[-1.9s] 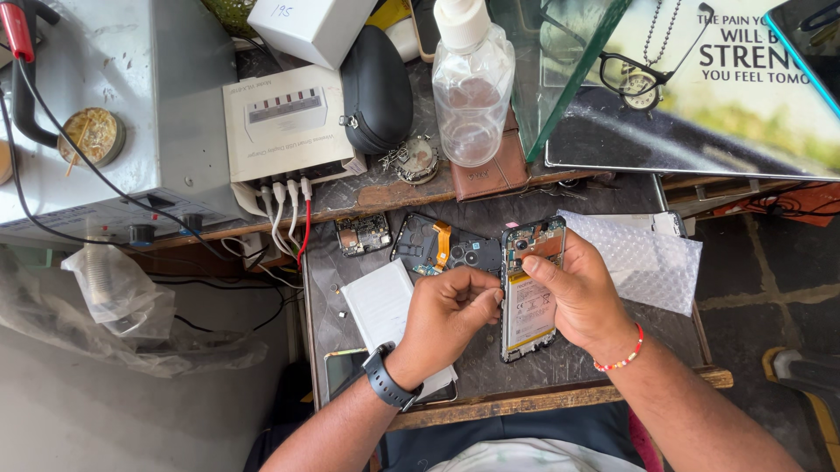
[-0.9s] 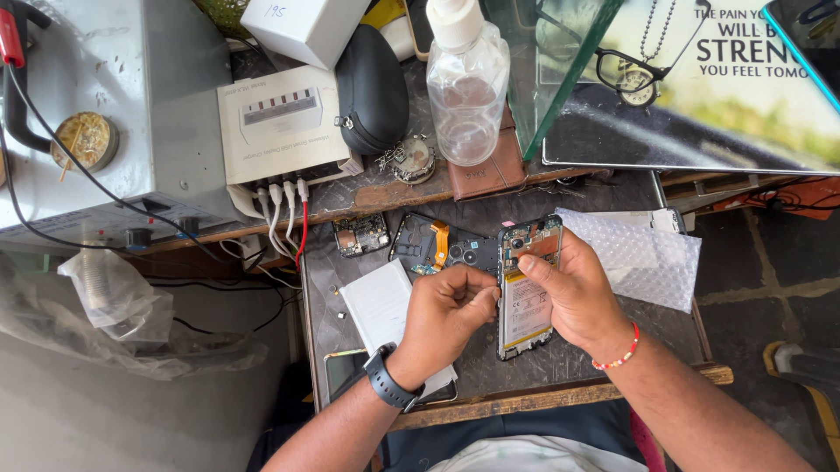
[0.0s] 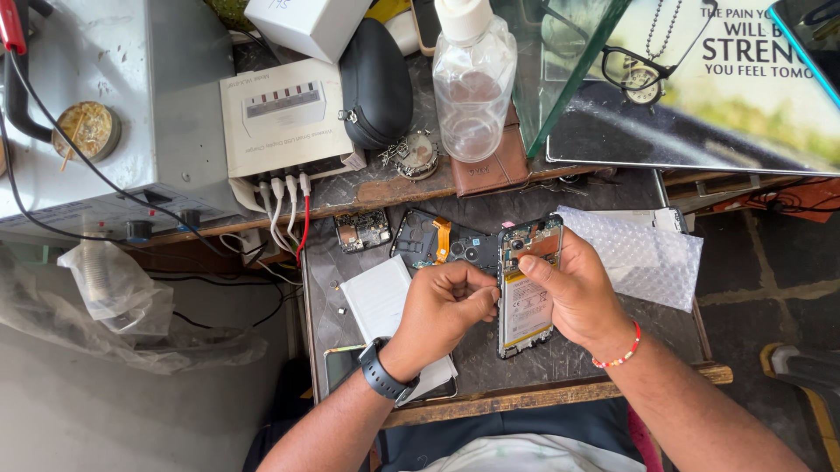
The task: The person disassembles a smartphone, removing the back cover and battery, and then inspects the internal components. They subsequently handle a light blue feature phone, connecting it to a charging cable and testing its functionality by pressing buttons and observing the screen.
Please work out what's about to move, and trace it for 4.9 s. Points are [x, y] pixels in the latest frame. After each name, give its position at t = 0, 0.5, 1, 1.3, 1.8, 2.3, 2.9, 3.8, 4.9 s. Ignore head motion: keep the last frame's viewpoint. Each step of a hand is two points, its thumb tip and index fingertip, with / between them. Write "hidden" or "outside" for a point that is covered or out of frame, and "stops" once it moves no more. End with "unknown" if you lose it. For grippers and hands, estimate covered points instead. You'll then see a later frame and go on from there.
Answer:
opened smartphone with black and red screen film: [528, 286] [531, 294] [523, 283] [515, 265] [511, 266] [518, 273] [524, 281] [527, 271] [531, 261]
left hand: [495, 294]/[496, 294] [498, 295]/[498, 297] [493, 280]/[490, 283] [484, 269]/[479, 273] [479, 269]/[474, 270] [486, 276]/[482, 276] [491, 279]/[490, 281] [493, 273]/[494, 275] [505, 280]/[498, 258]
right hand: [526, 262]/[522, 242] [530, 265]/[529, 252] [522, 252]/[518, 243] [514, 237]/[505, 218] [510, 239]/[501, 220] [515, 246]/[508, 231] [522, 251]/[519, 239] [523, 243]/[525, 232] [534, 232]/[533, 221]

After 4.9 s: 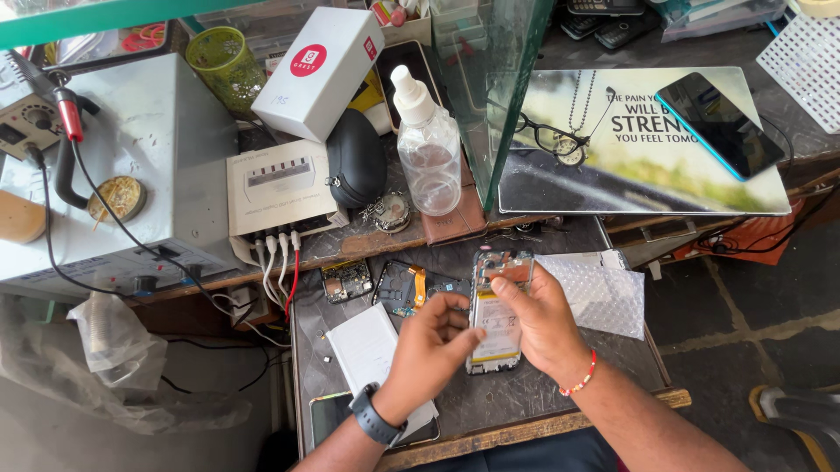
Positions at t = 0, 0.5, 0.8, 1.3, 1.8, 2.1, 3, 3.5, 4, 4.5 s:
opened smartphone with black and red screen film: [499, 312] [486, 340] [470, 334] [559, 275] [619, 312] [602, 327] [545, 349] [536, 331] [524, 329] [528, 332]
bubble wrap pouch: [591, 292] [591, 292] [591, 292] [591, 292] [591, 292] [557, 295] [508, 315] [505, 324] [486, 297] [486, 297]
left hand: [477, 331]/[470, 311] [470, 335]/[487, 321] [476, 346]/[493, 346] [506, 357]/[500, 330] [556, 394]/[534, 328] [537, 381]/[508, 317] [479, 347]/[491, 307] [470, 341]/[482, 291] [445, 292]/[430, 242] outside
right hand: [499, 286]/[499, 277] [494, 324]/[457, 292] [493, 333]/[465, 314] [580, 277]/[565, 249] [641, 312]/[633, 301] [617, 326]/[607, 315] [559, 345]/[549, 335] [551, 328]/[556, 309] [535, 319]/[549, 303] [547, 316]/[551, 305]

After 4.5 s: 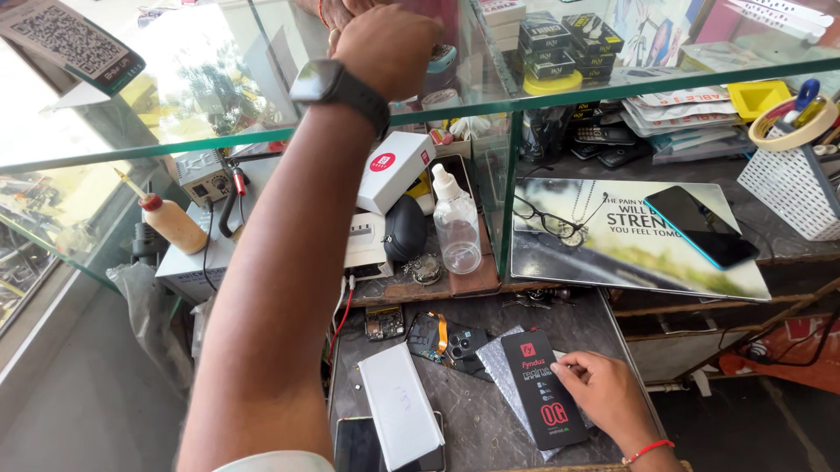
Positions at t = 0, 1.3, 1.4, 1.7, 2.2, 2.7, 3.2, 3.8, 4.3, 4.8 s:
opened smartphone with black and red screen film: [543, 389] [529, 372] stops
light blue feature phone: [438, 58] [475, 358] [474, 363] [475, 370] [476, 371] [476, 366] [477, 358] [491, 358] [468, 331] [475, 343]
left hand: [405, 71]/[426, 47] [483, 372]/[481, 347] [481, 377]/[479, 352] [479, 382]/[480, 357] [479, 383]/[480, 358] [483, 382]/[481, 356] [461, 347]/[473, 326] [477, 384]/[474, 336] [473, 355]/[470, 343] [471, 365]/[469, 351]
right hand: [557, 370]/[562, 363] [482, 368]/[481, 344] [478, 372]/[481, 348] [479, 374]/[481, 351] [481, 373]/[482, 352] [481, 387]/[488, 365] [486, 367]/[476, 372] [503, 345]/[498, 373] [511, 337]/[498, 358] [495, 358]/[492, 366]

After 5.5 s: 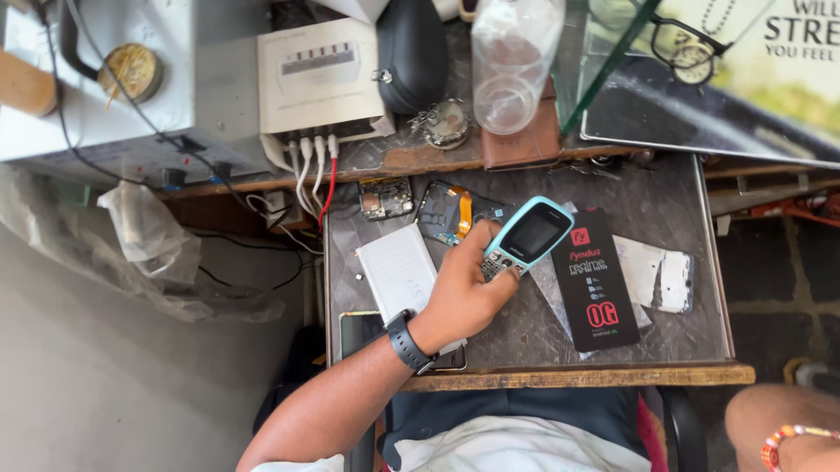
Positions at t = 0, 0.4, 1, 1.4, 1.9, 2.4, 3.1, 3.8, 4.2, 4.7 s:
light blue feature phone: [524, 241] [520, 243] [522, 238] [515, 239] [513, 238] [547, 226] [537, 225] [587, 199] [590, 197] [598, 197]
white foam sleeve: [402, 282] [402, 282] [402, 282] [402, 282] [402, 282] [402, 282] [402, 282] [528, 331] [568, 393] [556, 366]
left hand: [514, 271]/[510, 252] [510, 272]/[505, 255] [510, 271]/[502, 252] [506, 271]/[500, 247] [504, 269]/[498, 238] [532, 279]/[521, 201] [444, 342]/[439, 300] [521, 412]/[542, 396] [541, 458]/[563, 442] [530, 424]/[534, 412]
right hand: [757, 308]/[743, 273] [749, 322]/[745, 288] [670, 271]/[675, 239] [546, 255]/[541, 225] [513, 277]/[505, 251] [547, 255]/[537, 233] [542, 257]/[533, 226] [579, 233]/[575, 212] [580, 230]/[579, 201] [585, 233]/[587, 197]

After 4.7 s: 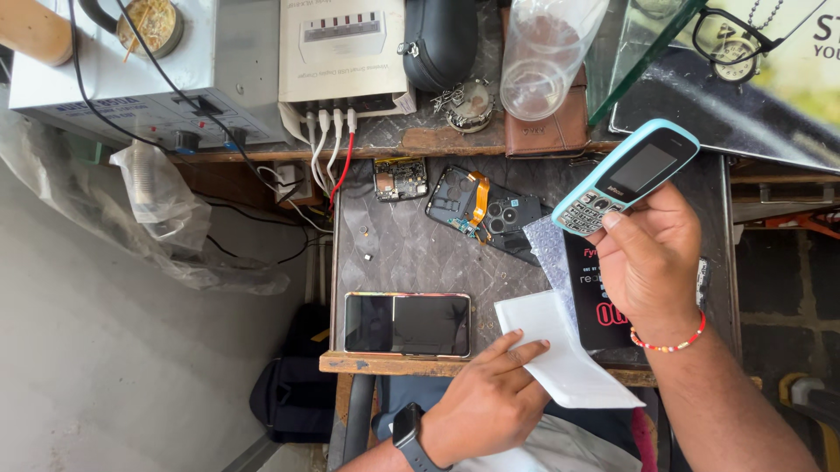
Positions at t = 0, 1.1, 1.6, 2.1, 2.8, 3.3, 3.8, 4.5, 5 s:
opened smartphone with black and red screen film: [598, 282] [598, 282] [598, 282] [598, 282] [598, 282] [627, 258] [633, 247] [692, 238] [663, 245]
light blue feature phone: [625, 178] [624, 173] [659, 158] [669, 162] [480, 282] [459, 259] [451, 238] [491, 279] [636, 343]
black smartphone in colourful case: [407, 324] [399, 319] [390, 314] [415, 319] stops
left hand: [535, 405]/[540, 394] [381, 328]/[371, 308] [360, 310]/[361, 294] [398, 310]/[400, 287] [476, 316]/[466, 278] [455, 271]/[463, 243] [447, 247]/[456, 229] [488, 294]/[501, 266] [623, 355]/[650, 290]
right hand: [607, 216]/[613, 178] [605, 215]/[610, 198] [638, 199]/[643, 173] [646, 201]/[650, 176] [508, 302]/[484, 275] [585, 296]/[630, 234] [614, 282]/[631, 219] [726, 269]/[667, 222] [698, 277]/[618, 230]

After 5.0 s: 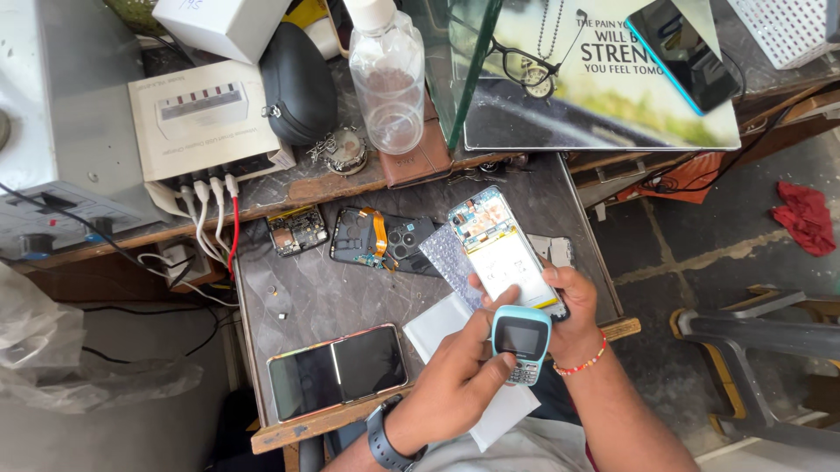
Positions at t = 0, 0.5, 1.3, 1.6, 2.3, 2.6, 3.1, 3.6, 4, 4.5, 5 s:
opened smartphone with black and red screen film: [507, 257] [509, 257] [479, 267] [472, 269] [487, 292] stops
light blue feature phone: [520, 345] [523, 350] [370, 338] [368, 329] [426, 251] [419, 263] [406, 317] [420, 288] [427, 261] [442, 261] [467, 211]
white charging cable: [219, 226] [219, 226] [219, 226] [219, 226] [205, 254] [206, 253] [309, 319] [384, 310] [376, 302] [383, 335] [181, 344]
left hand: [512, 359]/[519, 295] [513, 366]/[518, 300] [369, 349]/[370, 312] [369, 341]/[369, 313] [201, 283]/[189, 278] [186, 274]/[182, 276] [337, 393]/[321, 377] outside outside outside [428, 279]/[434, 255]
right hand: [553, 272]/[488, 248] [555, 276]/[490, 252] [471, 303]/[471, 244] [464, 305]/[467, 246] [437, 248]/[417, 247] [431, 259]/[409, 256] [410, 325]/[372, 304] [429, 281]/[403, 284] [432, 261]/[410, 258] [437, 266]/[419, 249] [482, 203]/[468, 176]

